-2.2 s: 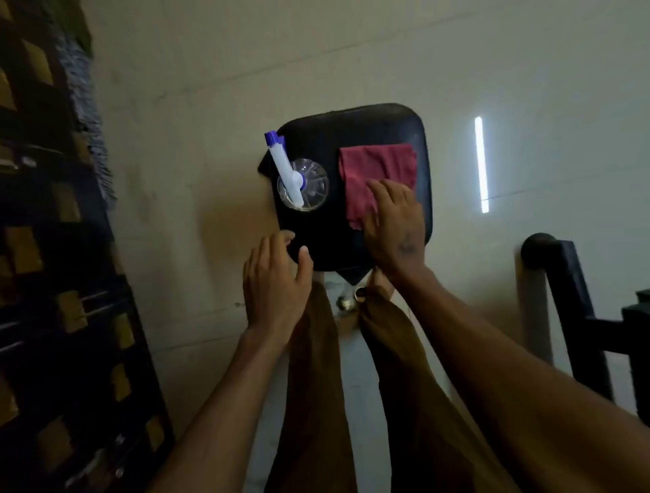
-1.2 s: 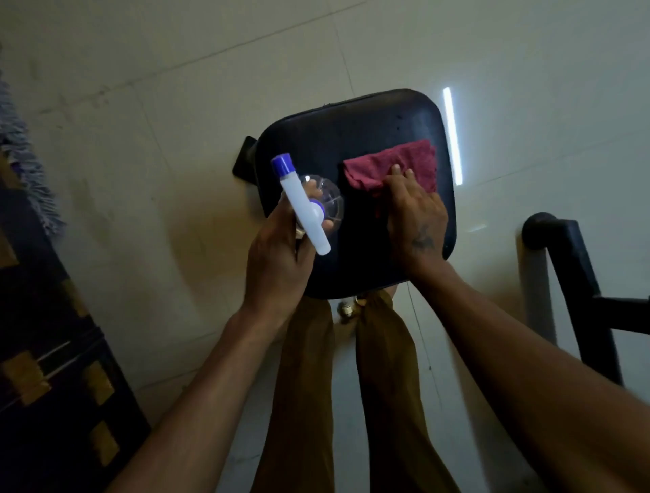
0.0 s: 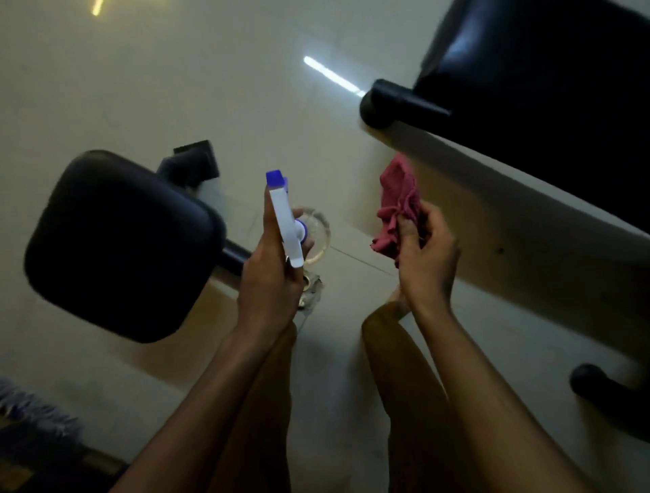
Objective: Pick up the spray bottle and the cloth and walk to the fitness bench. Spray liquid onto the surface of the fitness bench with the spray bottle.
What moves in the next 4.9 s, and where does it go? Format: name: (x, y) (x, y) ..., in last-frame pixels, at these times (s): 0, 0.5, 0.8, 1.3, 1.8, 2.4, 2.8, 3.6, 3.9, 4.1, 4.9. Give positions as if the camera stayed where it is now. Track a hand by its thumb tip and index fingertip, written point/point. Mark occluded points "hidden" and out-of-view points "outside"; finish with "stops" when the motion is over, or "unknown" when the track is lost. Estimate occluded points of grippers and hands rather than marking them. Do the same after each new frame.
clear spray bottle with white and blue trigger: (299, 231) outside outside outside outside outside outside outside outside outside outside
pink cloth: (398, 206) outside outside outside outside outside outside outside stops
left hand: (301, 243)/(290, 208) outside outside outside outside outside outside outside (629, 77)/(600, 43) (577, 67)/(549, 32) (506, 80)/(480, 48)
right hand: (407, 217)/(408, 198) outside outside outside outside outside outside outside outside outside outside/(646, 64)

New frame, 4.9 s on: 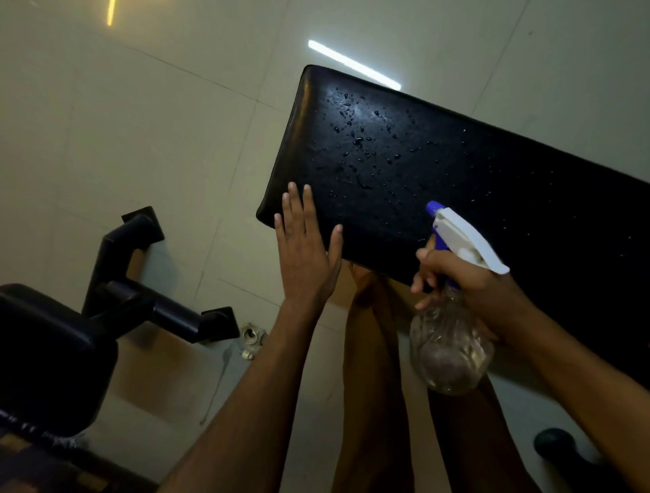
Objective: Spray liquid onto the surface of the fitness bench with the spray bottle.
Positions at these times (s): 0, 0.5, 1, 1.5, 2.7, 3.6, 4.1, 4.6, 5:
clear spray bottle with white and blue trigger: (452, 305) (458, 333) (460, 342) (502, 384) (561, 420) (583, 430) (601, 410) (583, 440) (609, 410)
left hand: (335, 223)/(301, 190) (329, 227)/(299, 193) (309, 228)/(287, 193) (346, 228)/(329, 190) (445, 259)/(433, 209) (495, 284)/(518, 234) (530, 290)/(552, 242) (555, 292)/(561, 246) (553, 291)/(561, 246)
right hand: (419, 257)/(421, 270) (398, 297)/(397, 297) (410, 309)/(406, 312) (461, 349)/(459, 352) (551, 372)/(558, 385) (641, 408)/(616, 400) outside outside/(640, 422) outside

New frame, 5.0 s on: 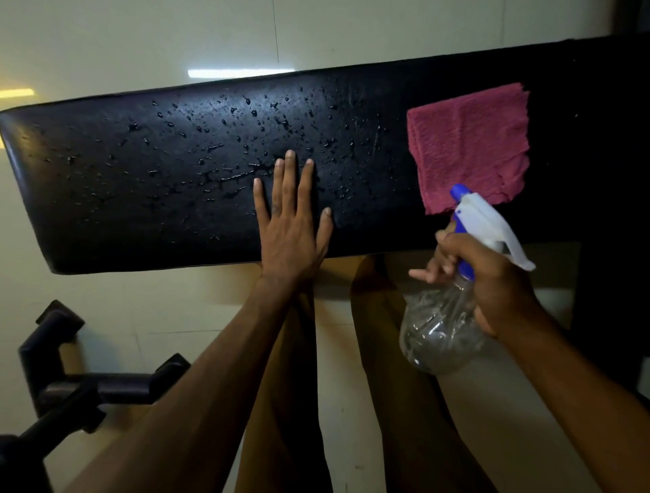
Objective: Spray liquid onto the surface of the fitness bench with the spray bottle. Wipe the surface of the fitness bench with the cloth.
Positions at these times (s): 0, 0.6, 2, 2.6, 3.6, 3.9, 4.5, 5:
clear spray bottle with white and blue trigger: (460, 285) (520, 306) (612, 177) (612, 177) (612, 177) (612, 177) hidden hidden
pink cloth: (468, 146) (468, 146) (471, 158) (372, 147) (397, 121) (307, 110) (376, 118) (265, 121)
left hand: (325, 206)/(301, 162) (347, 181)/(334, 135) (451, 143)/(442, 125) (272, 141)/(267, 122) (235, 151)/(211, 111) (231, 153)/(210, 111) (174, 159)/(128, 112) (121, 178)/(63, 143)
right hand: (434, 238)/(446, 260) (529, 268)/(528, 256) (495, 253)/(502, 212) (337, 180)/(341, 126) (352, 122)/(384, 80) (264, 92)/(288, 54) (331, 89)/(364, 64) (215, 118)/(234, 80)

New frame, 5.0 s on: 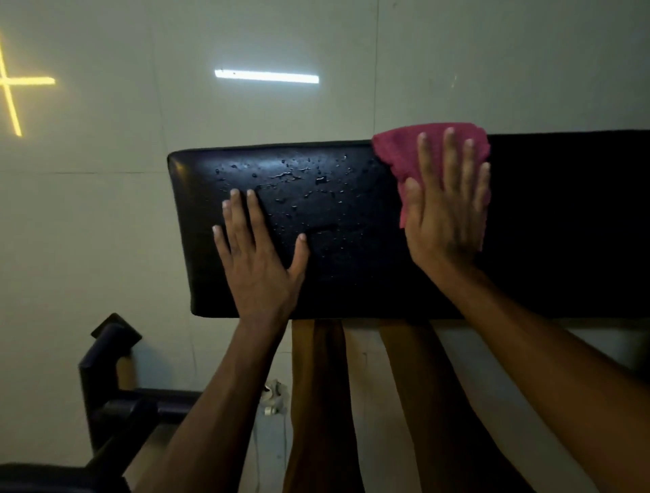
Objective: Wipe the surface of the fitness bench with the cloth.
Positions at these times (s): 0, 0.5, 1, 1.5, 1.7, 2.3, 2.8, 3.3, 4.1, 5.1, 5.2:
pink cloth: (435, 175) (340, 176) (217, 195) (218, 209) (210, 205) (221, 269) (325, 278) (350, 262) (420, 272) (557, 285) (542, 279)
left hand: (300, 231)/(246, 193) (261, 256)/(201, 223) (165, 259)/(135, 229) (263, 211)/(235, 162) (228, 198)/(203, 161) (221, 266)/(189, 259) (346, 278)/(306, 267) (364, 263)/(340, 227) (449, 291)/(447, 252) (333, 265)/(313, 224) (332, 265)/(312, 224)
right hand: (413, 178)/(430, 139) (314, 185)/(324, 141) (196, 231)/(190, 181) (349, 244)/(371, 179) (350, 245)/(369, 179) (397, 237)/(402, 182) (472, 248)/(472, 199) (484, 253)/(501, 205) (536, 253)/(549, 212) (530, 274)/(569, 251) (509, 260)/(549, 243)

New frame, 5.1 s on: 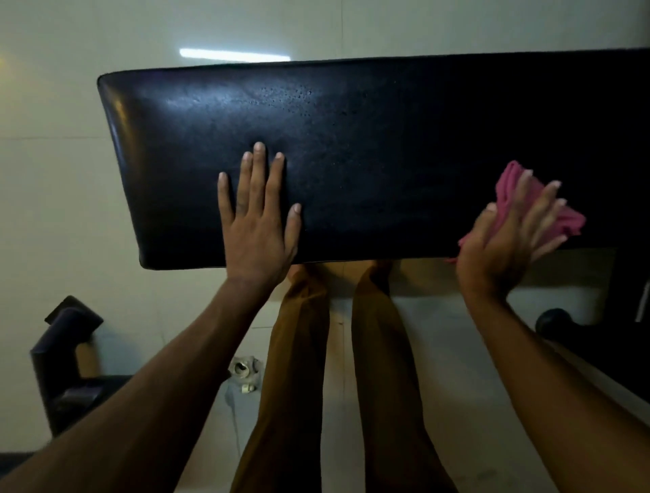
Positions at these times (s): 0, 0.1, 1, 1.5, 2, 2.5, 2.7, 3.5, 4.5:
pink cloth: (523, 213) (508, 207) (403, 117) (298, 97) (339, 119) (472, 159) (446, 139) (501, 204) (626, 99)
left hand: (295, 201)/(271, 155) (294, 201)/(269, 154) (290, 201)/(271, 155) (274, 218)/(248, 169) (248, 229)/(217, 187) (324, 204)/(318, 149) (341, 192)/(332, 137) (413, 191)/(407, 140) (472, 189)/(474, 139)
right hand: (496, 205)/(534, 178) (475, 190)/(515, 170) (351, 87)/(377, 44) (259, 133)/(243, 85) (293, 122)/(304, 69) (430, 145)/(463, 107) (413, 165)/(411, 119) (462, 227)/(469, 185) (608, 71)/(632, 27)

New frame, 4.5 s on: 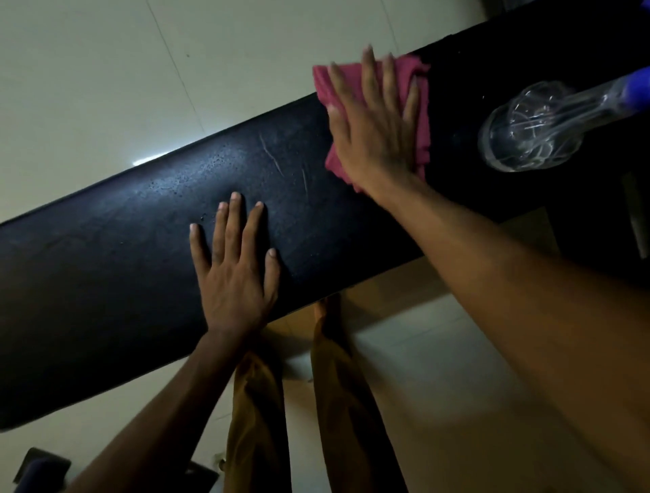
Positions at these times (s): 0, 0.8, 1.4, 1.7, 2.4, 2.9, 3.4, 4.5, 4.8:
pink cloth: (374, 117) (320, 143) (401, 203) (351, 206) (410, 228) (380, 223) (342, 164) (263, 187) (243, 290)
left hand: (270, 248)/(250, 203) (267, 249)/(252, 206) (271, 250)/(254, 206) (272, 250)/(256, 205) (271, 251)/(251, 206) (271, 250)/(252, 205) (248, 262)/(241, 218) (178, 309)/(142, 272) (162, 319)/(133, 276)
right hand: (336, 103)/(341, 61) (283, 155)/(271, 113) (375, 204)/(386, 165) (337, 227)/(327, 187) (372, 234)/(403, 208) (341, 227)/(362, 189) (287, 165)/(308, 116) (240, 236)/(242, 188) (260, 340)/(229, 303)

